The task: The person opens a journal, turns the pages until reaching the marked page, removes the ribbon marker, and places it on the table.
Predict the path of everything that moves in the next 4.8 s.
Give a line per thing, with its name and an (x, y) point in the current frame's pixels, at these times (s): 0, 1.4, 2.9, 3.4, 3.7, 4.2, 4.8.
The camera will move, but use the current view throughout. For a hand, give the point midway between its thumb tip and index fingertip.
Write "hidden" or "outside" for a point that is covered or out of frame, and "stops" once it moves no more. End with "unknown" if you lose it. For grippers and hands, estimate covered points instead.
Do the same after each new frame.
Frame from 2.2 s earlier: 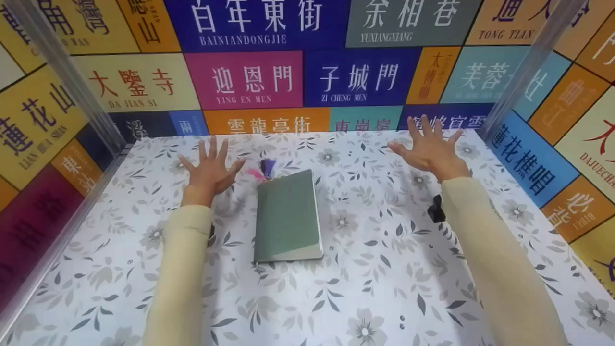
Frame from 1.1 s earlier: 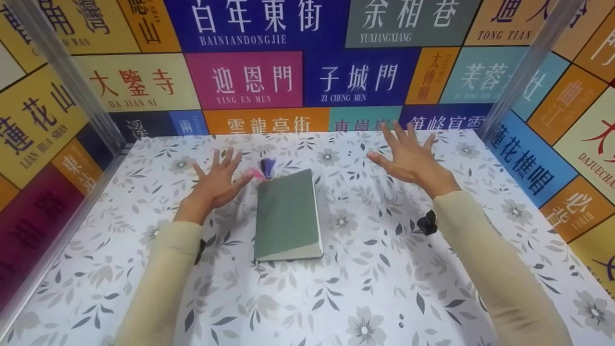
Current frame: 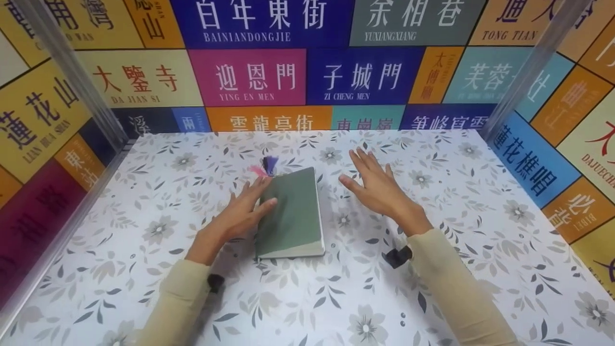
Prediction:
left hand: (280, 184) (299, 214) (299, 211) (307, 204) (309, 201) (299, 195) (265, 187)
right hand: (351, 158) (332, 189) (321, 195) (319, 193) (317, 192) (310, 199) (301, 221)

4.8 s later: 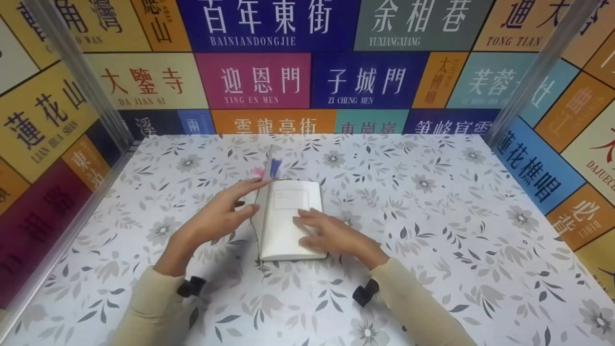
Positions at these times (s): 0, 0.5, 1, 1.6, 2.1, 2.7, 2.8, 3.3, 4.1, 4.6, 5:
green journal: (288, 218) (268, 215) (264, 219) stops
left hand: (269, 190) (228, 202) (235, 223) (274, 213) (278, 215) unknown

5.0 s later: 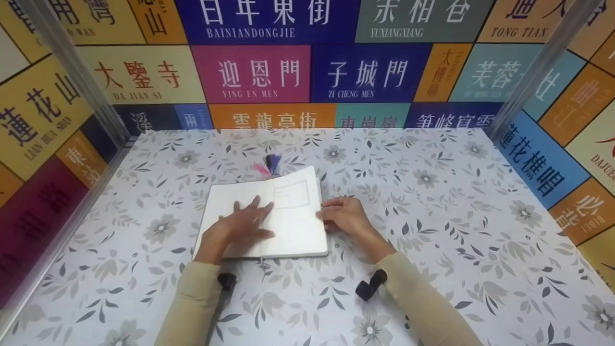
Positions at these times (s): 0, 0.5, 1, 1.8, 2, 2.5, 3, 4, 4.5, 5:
left hand: (278, 212) (277, 212) (277, 212) (287, 206) (297, 203) (294, 181) (261, 180) (250, 209) (266, 223) (269, 217)
right hand: (325, 206) (324, 207) (322, 208) (314, 193) (310, 193) (293, 197) (291, 209) (295, 229) stops

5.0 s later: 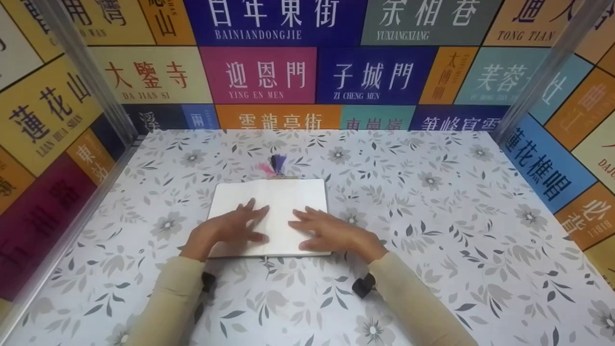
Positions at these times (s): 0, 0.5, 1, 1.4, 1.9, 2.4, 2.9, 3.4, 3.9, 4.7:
left hand: (273, 217) (273, 212) (273, 214) (273, 214) (273, 213) (268, 217) (244, 228) (227, 204) (212, 174) (255, 202)
right hand: (301, 230) (306, 240) (314, 233) (321, 203) (325, 190) (320, 197) (305, 189) (283, 183) (267, 219) unknown

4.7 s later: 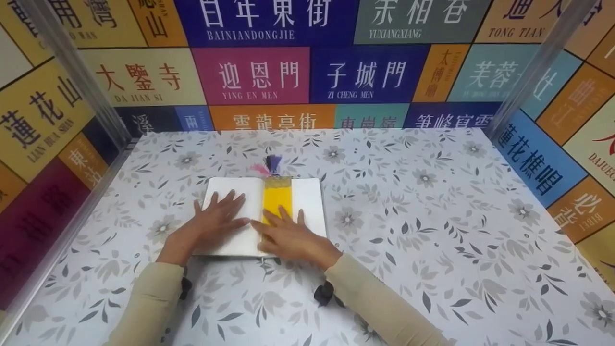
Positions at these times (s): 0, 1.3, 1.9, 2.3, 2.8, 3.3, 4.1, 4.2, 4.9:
yellow bookmark with blue tassel: (278, 206) (278, 206) (279, 215) (281, 215) (283, 214) (287, 212) (332, 172) (342, 167) (374, 162)

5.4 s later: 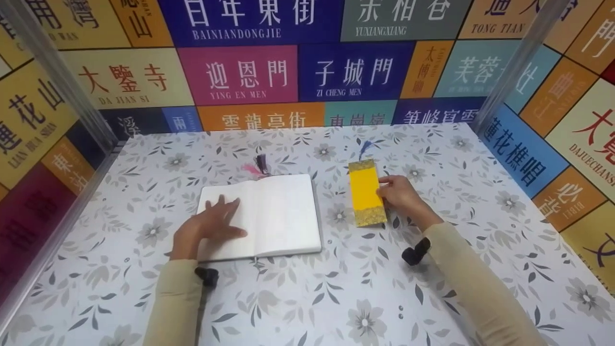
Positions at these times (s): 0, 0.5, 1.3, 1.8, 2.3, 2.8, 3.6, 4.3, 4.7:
right hand: (382, 181) (381, 192) (349, 182) (310, 199) (294, 231) (297, 238) (309, 220) (320, 189) (313, 192)

